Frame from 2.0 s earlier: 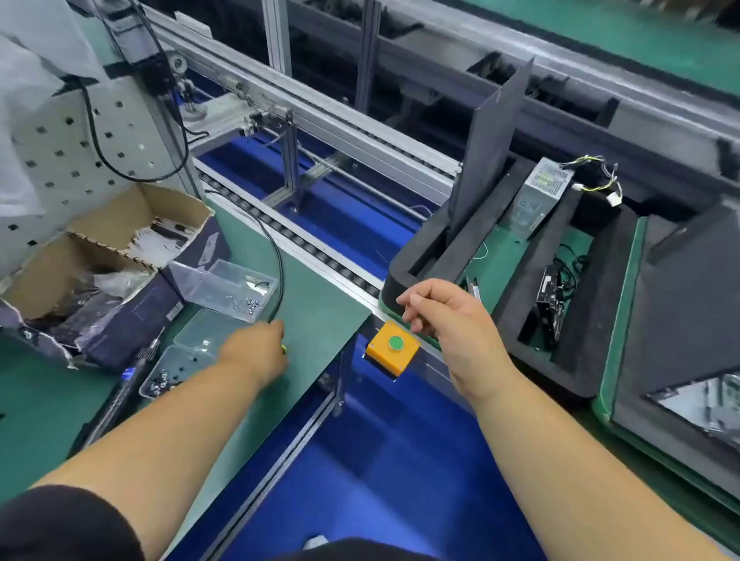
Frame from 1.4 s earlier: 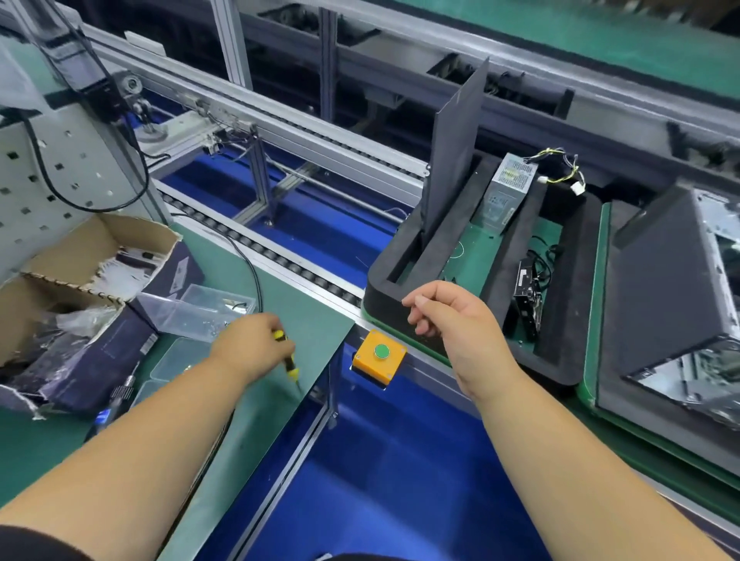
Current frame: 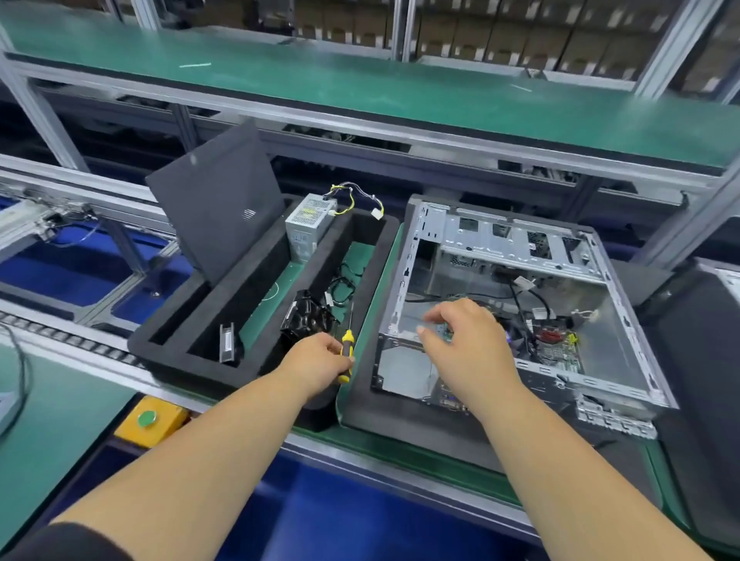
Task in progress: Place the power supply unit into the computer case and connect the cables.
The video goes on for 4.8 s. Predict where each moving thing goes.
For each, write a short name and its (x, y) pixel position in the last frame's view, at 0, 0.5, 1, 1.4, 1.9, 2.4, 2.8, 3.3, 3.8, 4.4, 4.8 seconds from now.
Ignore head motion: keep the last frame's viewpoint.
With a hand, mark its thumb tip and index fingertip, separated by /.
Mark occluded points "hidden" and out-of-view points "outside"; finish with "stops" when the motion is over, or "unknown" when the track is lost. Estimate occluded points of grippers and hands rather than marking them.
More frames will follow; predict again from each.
grey power supply unit with cables: (310, 226) (310, 226) (310, 226) (310, 226) (310, 226) (310, 226) (310, 226) (310, 226) (311, 220) (314, 217) (309, 201)
open computer case: (520, 312) (520, 312) (520, 312) (499, 323) (500, 314) (548, 316) stops
left hand: (350, 359)/(343, 358) (363, 358)/(347, 350) (386, 289)/(389, 297) (401, 305)/(405, 291) (408, 290)/(405, 277) (310, 241)/(320, 235) (237, 207)/(243, 200) (261, 203)/(268, 193) (277, 213)/(280, 200) (271, 216)/(272, 204) (273, 201)/(273, 207)
right hand: (421, 326)/(421, 320) (423, 322)/(422, 328) (471, 325)/(467, 330) (522, 330)/(513, 348) (520, 319)/(509, 333) (408, 239)/(401, 250) (317, 187)/(306, 188) (294, 198)/(299, 196) (295, 204)/(328, 193) (285, 218)/(322, 199) (287, 190)/(322, 169)

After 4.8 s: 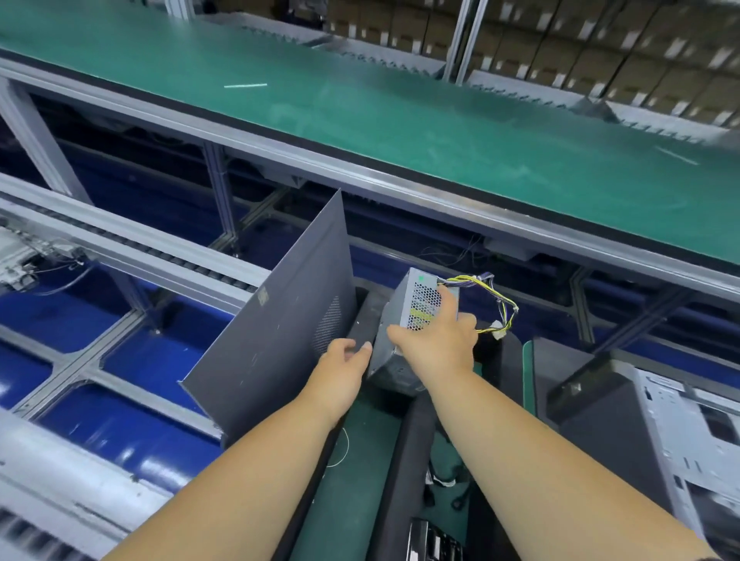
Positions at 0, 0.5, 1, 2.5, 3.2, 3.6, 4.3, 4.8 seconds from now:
grey power supply unit with cables: (410, 327) (411, 326) (433, 367) outside outside outside outside outside
left hand: (367, 341)/(358, 336) (372, 333)/(395, 338) (392, 375)/(401, 331) outside outside outside outside outside
right hand: (392, 327)/(440, 286) (446, 363)/(480, 267) (623, 314)/(601, 294) outside outside outside outside outside

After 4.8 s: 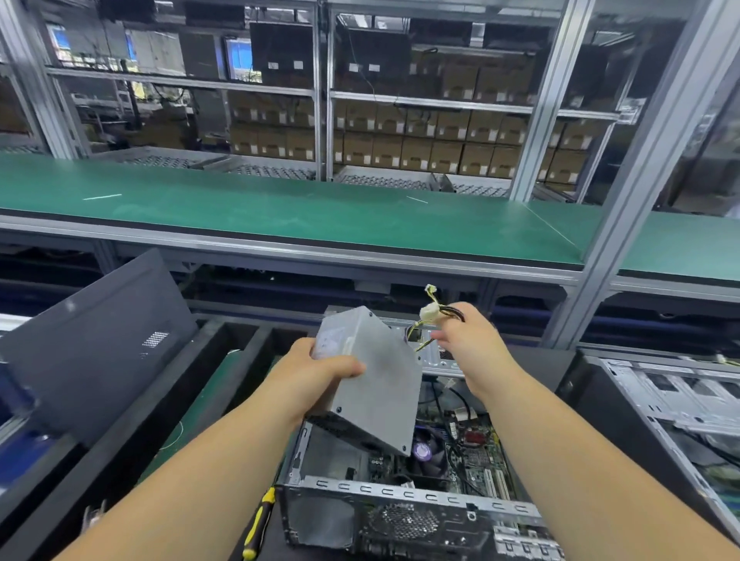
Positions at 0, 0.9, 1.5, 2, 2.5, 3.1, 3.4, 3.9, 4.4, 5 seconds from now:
grey power supply unit with cables: (368, 379) (357, 391) (367, 436) (359, 441) (350, 440) (341, 427) (342, 426) (357, 452) (364, 435) (364, 437)
left hand: (362, 366)/(337, 348) (374, 400)/(337, 368) (368, 403)/(339, 376) (315, 405)/(312, 404) (338, 431)/(306, 404) (323, 430)/(310, 408) (322, 432)/(308, 410) (387, 413)/(371, 357) (360, 374)/(356, 395) (363, 373)/(358, 394)
right hand: (434, 314)/(432, 314) (350, 342)/(404, 324) (339, 378)/(372, 356) (334, 394)/(354, 373) (323, 395)/(349, 377) (339, 392)/(364, 379) (358, 392)/(379, 387) (355, 390)/(366, 367) (406, 385)/(406, 392) (380, 431)/(366, 422)

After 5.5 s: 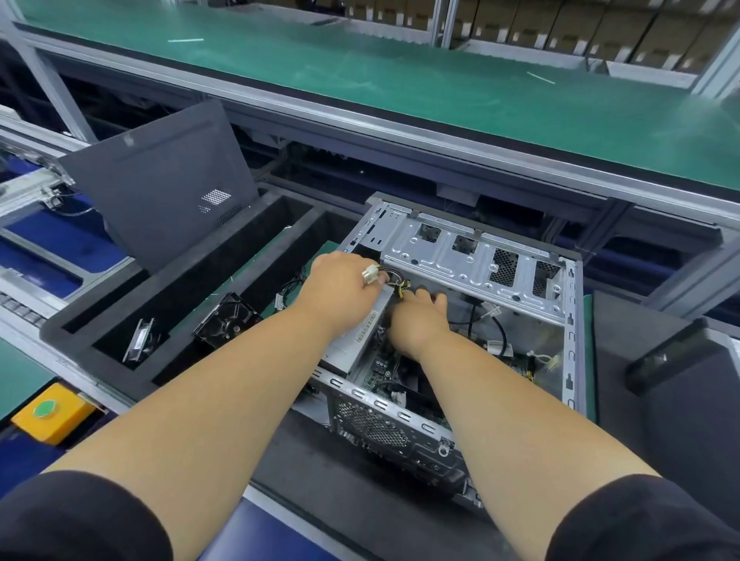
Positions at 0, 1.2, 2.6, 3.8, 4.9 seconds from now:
grey power supply unit with cables: (358, 333) (341, 319) (344, 317) (346, 313) (352, 314)
left hand: (379, 268)/(366, 290) (333, 293)/(320, 285) (289, 261)/(323, 290) (320, 289)/(326, 284) (304, 367)/(295, 300)
right hand: (396, 326)/(391, 322) (344, 293)/(373, 291) (386, 137)/(392, 203) (365, 285)/(391, 278) (369, 270)/(389, 277)

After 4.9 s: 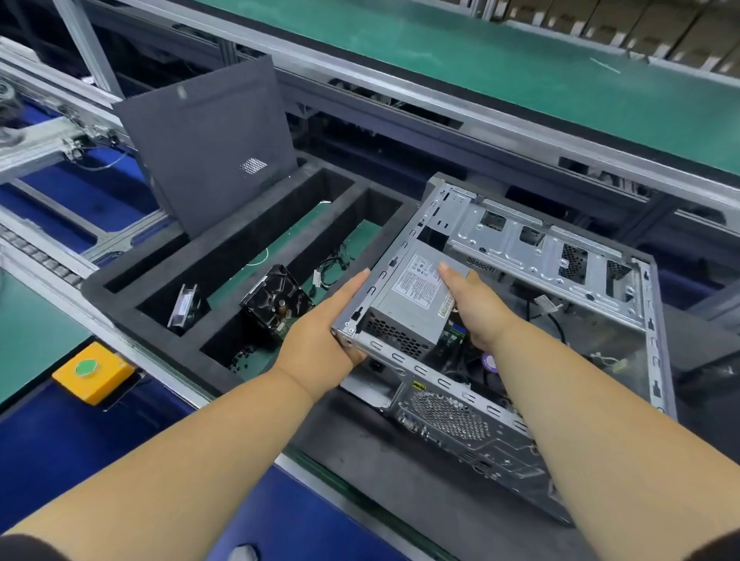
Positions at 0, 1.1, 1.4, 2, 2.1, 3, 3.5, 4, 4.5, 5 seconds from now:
left hand: (366, 348)/(363, 279) (361, 343)/(369, 284) (347, 347)/(366, 282) (374, 270)/(379, 278) (412, 288)/(394, 284) (399, 287)/(393, 285) (418, 311)/(432, 251) (420, 327)/(434, 276) (423, 367)/(434, 281) (366, 338)/(417, 293)
right hand: (442, 254)/(451, 263) (438, 263)/(431, 278) (435, 265)/(427, 279) (436, 267)/(439, 278) (435, 267)/(437, 277) (432, 257)/(449, 279) (442, 250)/(441, 274) (442, 253)/(437, 278) (441, 253)/(439, 267) (433, 251)/(429, 268)

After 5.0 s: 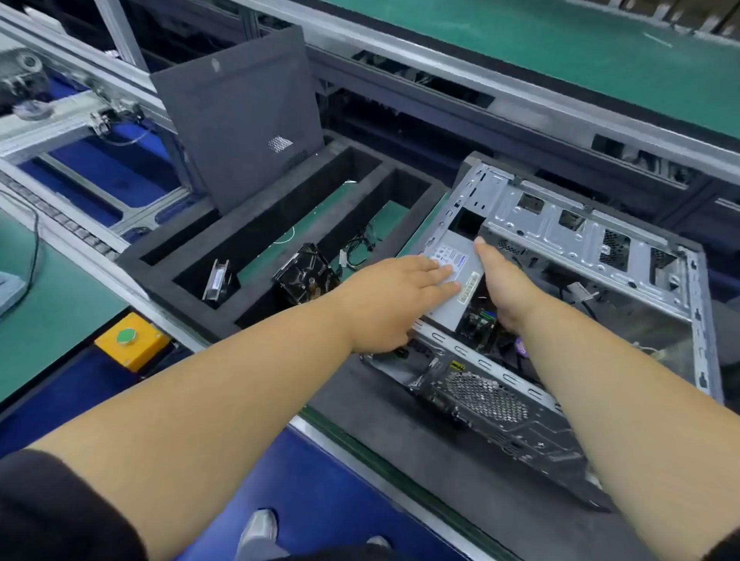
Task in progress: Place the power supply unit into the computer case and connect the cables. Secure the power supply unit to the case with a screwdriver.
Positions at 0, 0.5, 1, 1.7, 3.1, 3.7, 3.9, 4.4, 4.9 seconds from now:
grey power supply unit with cables: (449, 283) (451, 290) (449, 293) (447, 297) (446, 299) (432, 294) stops
left hand: (402, 317)/(456, 274) (430, 365)/(466, 277) (441, 363)/(462, 284) (420, 354)/(453, 272) (437, 368)/(465, 275) (423, 314)/(418, 275) (337, 247)/(343, 239) (243, 222)/(250, 220) (262, 244)/(268, 243)
right hand: (473, 232)/(462, 250) (468, 238)/(468, 255) (464, 242)/(459, 263) (454, 241)/(463, 268) (461, 240)/(459, 264) (457, 217)/(451, 227) (402, 196)/(395, 208) (309, 236)/(318, 245) (344, 318)/(358, 302)

